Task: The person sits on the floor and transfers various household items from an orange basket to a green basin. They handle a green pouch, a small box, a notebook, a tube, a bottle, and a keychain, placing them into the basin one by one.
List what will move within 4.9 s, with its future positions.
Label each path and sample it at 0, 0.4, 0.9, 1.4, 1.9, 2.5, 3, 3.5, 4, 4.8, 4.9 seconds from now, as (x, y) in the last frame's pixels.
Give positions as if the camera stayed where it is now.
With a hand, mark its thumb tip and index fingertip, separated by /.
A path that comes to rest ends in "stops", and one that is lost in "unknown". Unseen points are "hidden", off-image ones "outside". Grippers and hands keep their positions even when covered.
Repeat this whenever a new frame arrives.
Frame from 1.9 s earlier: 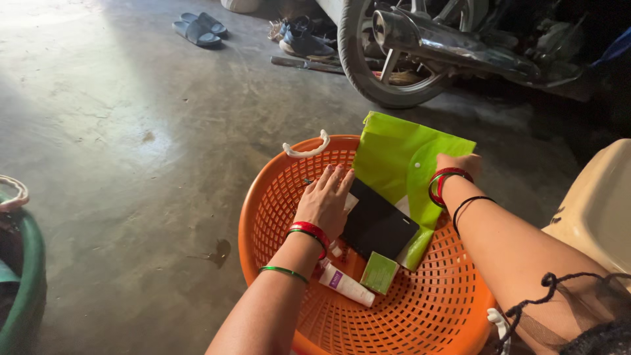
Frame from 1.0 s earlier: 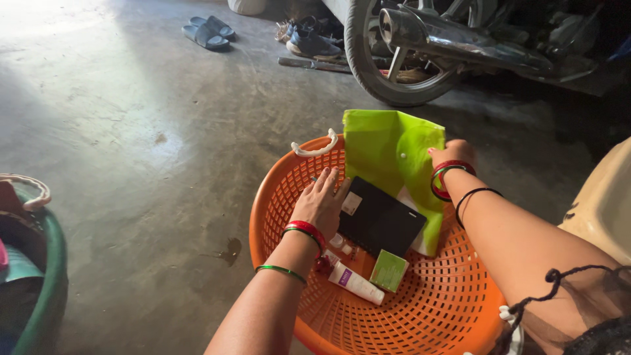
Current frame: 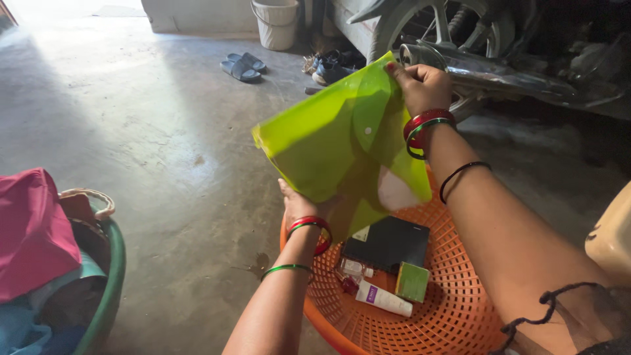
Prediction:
lime green plastic folder pouch: (345, 148) (322, 146) (315, 155) (313, 163) (313, 168) (267, 159) (287, 127) (261, 120) (194, 136) outside outside
left hand: (341, 195)/(274, 175) (276, 169)/(273, 165) (261, 163)/(264, 164) (265, 170)/(256, 168) (279, 196)/(258, 173) (209, 179)/(201, 169) (268, 186)/(243, 171) (223, 186)/(211, 165) (160, 190)/(148, 177) outside outside
right hand: (390, 63)/(396, 79) (381, 78)/(385, 87) (352, 177)/(363, 181) (361, 171)/(364, 171) (357, 163)/(360, 163) (324, 186)/(322, 169) (346, 162)/(351, 147) (318, 164)/(322, 149) (284, 190)/(278, 158) (152, 184)/(134, 161) (118, 187)/(95, 162)

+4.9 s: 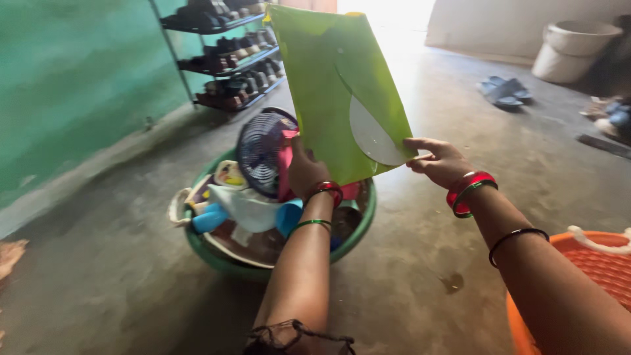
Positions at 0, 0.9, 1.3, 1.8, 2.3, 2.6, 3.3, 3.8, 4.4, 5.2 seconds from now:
lime green plastic folder pouch: (340, 94) (91, 101) (152, 147) (197, 153) (216, 166) (218, 184) (211, 186) (221, 187) (238, 185) (242, 194)
pink fabric bag: (287, 163) (287, 163) (287, 163) (287, 163) (287, 163) (287, 163) (287, 163) (330, 151) (320, 151) (315, 161)
dark blue mesh strainer basket: (264, 153) (264, 153) (264, 153) (264, 153) (264, 153) (264, 153) (264, 153) (274, 157) (276, 160) (270, 161)
left hand: (309, 149)/(302, 135) (120, 191)/(101, 172) (139, 197)/(143, 186) (144, 180)/(159, 177) (182, 178)/(179, 172) (202, 202)/(163, 185) (231, 221)/(248, 202) (246, 218)/(259, 206) (268, 220)/(280, 209) (321, 195)/(319, 166)
right hand: (409, 163)/(403, 140) (322, 195)/(314, 176) (322, 197)/(315, 177) (323, 196)/(316, 175) (316, 192)/(313, 172) (303, 202)/(300, 170) (323, 175)/(340, 138) (359, 166)/(358, 162) (342, 175)/(361, 137) (355, 192)/(365, 142)

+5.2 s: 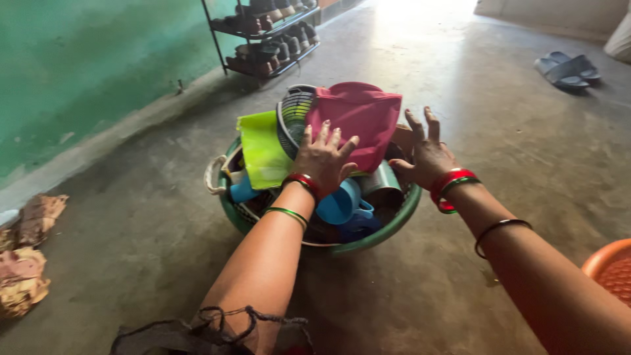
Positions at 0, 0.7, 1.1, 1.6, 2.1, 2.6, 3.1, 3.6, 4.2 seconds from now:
left hand: (356, 165)/(357, 134) (477, 202)/(484, 171) (485, 190)/(478, 174) (578, 213)/(564, 197) (600, 267)/outside (625, 322)/outside outside outside outside/(580, 346)
right hand: (393, 165)/(410, 111) (495, 171)/(523, 120) (526, 182)/(547, 128) (600, 218)/(608, 162) outside outside outside outside outside

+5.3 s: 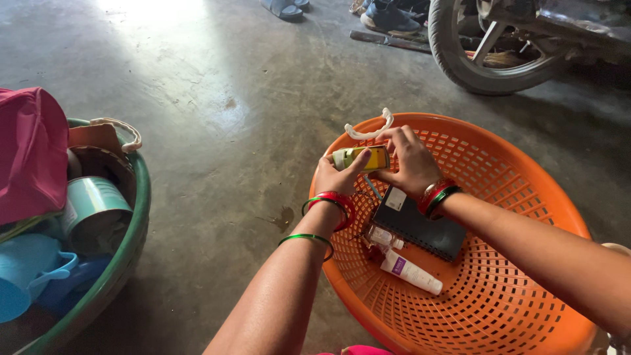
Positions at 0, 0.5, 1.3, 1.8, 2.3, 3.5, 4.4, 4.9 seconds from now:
small green cardboard box: (359, 159) (368, 162) (383, 179) (382, 169) (372, 170) (357, 173) (366, 173) (366, 173)
yellow and black stamp: (376, 158) hidden hidden hidden hidden (384, 153) (395, 151) (386, 149)
left hand: (367, 154)/(342, 157) (352, 164)/(346, 151) (390, 201)/(383, 141) (373, 196)/(370, 140) (358, 195)/(363, 145) (361, 193)/(346, 144) (372, 199)/(356, 146) (374, 198)/(352, 146)
right hand: (371, 174)/(383, 137) (371, 176)/(377, 151) (394, 156)/(374, 182) (392, 151)/(378, 160) (389, 163)/(381, 156) (394, 141)/(383, 148) (402, 139)/(391, 159) (396, 135)/(387, 151)

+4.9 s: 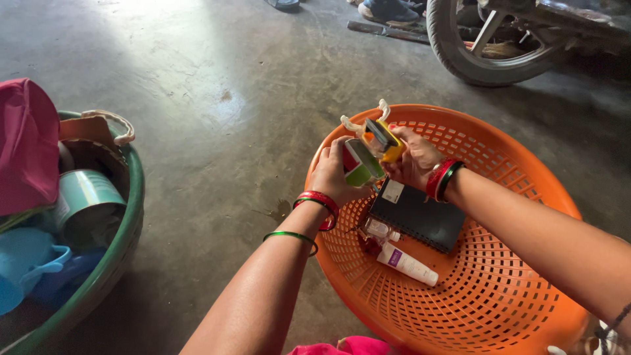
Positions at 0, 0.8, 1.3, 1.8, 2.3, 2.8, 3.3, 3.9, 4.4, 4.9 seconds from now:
small green cardboard box: (361, 164) (351, 157) (353, 154) (353, 147) (330, 148) (237, 169) (125, 181) outside outside outside
yellow and black stamp: (383, 141) (368, 141) (365, 143) (353, 155) hidden hidden hidden hidden hidden hidden
large green basin: (59, 237) (59, 237) (59, 237) (59, 237) (59, 237) (59, 237) (59, 237) (59, 237) (59, 237) outside
left hand: (370, 190)/(348, 138) (365, 180)/(345, 127) (378, 172)/(344, 124) (346, 144)/(340, 130) (331, 149)/(325, 134) (267, 157)/(262, 139) (197, 121)/(195, 142) (85, 173)/(89, 175) (117, 225)/(106, 210) (160, 217)/(137, 198)
right hand: (392, 127)/(383, 143) (366, 149)/(370, 127) (368, 142)/(354, 150) (365, 155)/(362, 129) (349, 163)/(342, 123) (296, 161)/(303, 136) (234, 165)/(238, 141) (152, 194)/(121, 155) (148, 212)/(110, 192) (181, 198)/(164, 191)

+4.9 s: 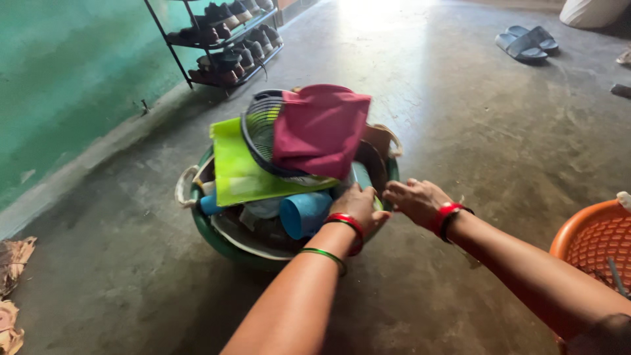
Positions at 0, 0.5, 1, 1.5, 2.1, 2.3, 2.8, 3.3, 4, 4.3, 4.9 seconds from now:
small green cardboard box: (344, 215) (314, 225) (277, 238) stops
pink fabric bag: (320, 131) (320, 131) (339, 141) (361, 129) (381, 142) (385, 144) (404, 118) (380, 132) (378, 145) stops
dark blue mesh strainer basket: (271, 133) (271, 133) (271, 133) (271, 133) (307, 122) (309, 125) (294, 129) (278, 128) (265, 129) stops
large green basin: (294, 197) (303, 179) (293, 188) (293, 188) (293, 188) (293, 188) (293, 188) (293, 188) (293, 188) (303, 185) (276, 178)
left hand: (387, 216)/(373, 194) (339, 191)/(319, 190) (318, 173)/(332, 154) (361, 189)/(373, 165) (317, 182)/(318, 172) (300, 184)/(305, 175) (302, 173)/(304, 165) (318, 167)/(311, 158) (244, 171)/(205, 152) (231, 190)/(210, 198) (250, 210)/(226, 192)
right hand: (394, 208)/(385, 197) (360, 240)/(350, 229) (360, 220)/(358, 219) (408, 125)/(403, 132) (414, 134)/(436, 132) (422, 135)/(427, 136) (410, 129)/(464, 113) (379, 151)/(414, 150) (392, 241)/(413, 179) (386, 242)/(407, 183) (366, 206)/(358, 186)

